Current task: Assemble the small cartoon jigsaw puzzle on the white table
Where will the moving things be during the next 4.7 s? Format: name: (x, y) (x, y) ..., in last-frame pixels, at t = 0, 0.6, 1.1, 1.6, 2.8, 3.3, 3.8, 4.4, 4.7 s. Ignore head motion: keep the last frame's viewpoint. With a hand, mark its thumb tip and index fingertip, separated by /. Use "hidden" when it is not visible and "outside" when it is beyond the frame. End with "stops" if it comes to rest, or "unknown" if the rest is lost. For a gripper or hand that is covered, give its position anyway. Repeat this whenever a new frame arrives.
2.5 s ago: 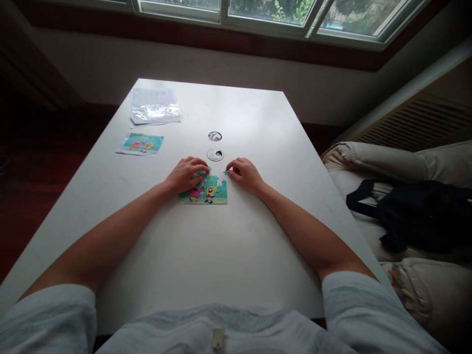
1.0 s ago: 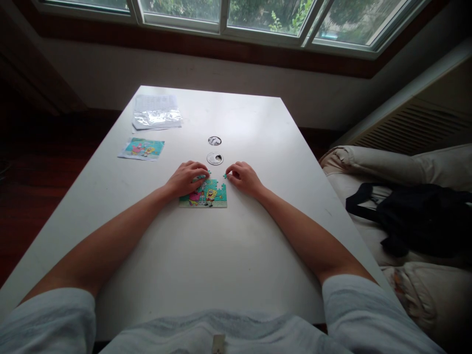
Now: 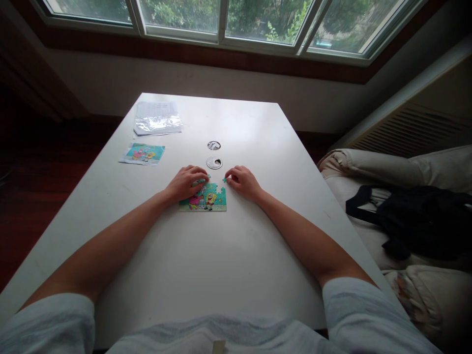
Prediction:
left hand: (203, 184)/(210, 182) (204, 184)/(209, 182) (204, 184)/(209, 182) (203, 183)/(209, 182) (202, 182)/(209, 183) (208, 189)/(213, 186) (209, 193)/(213, 187) (209, 194)/(213, 186) (208, 189)/(213, 182)

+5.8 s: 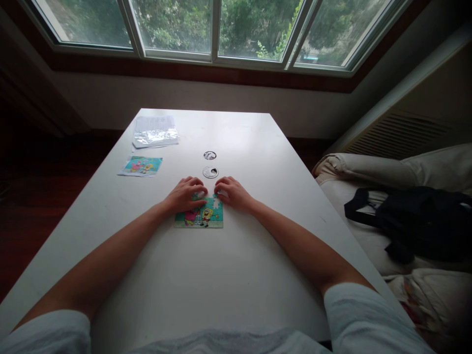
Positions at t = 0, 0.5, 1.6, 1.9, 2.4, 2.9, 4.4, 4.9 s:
partly assembled cartoon jigsaw puzzle: (200, 213) (200, 213) (200, 213) (200, 213) (200, 213) (200, 213) (200, 203) (200, 204)

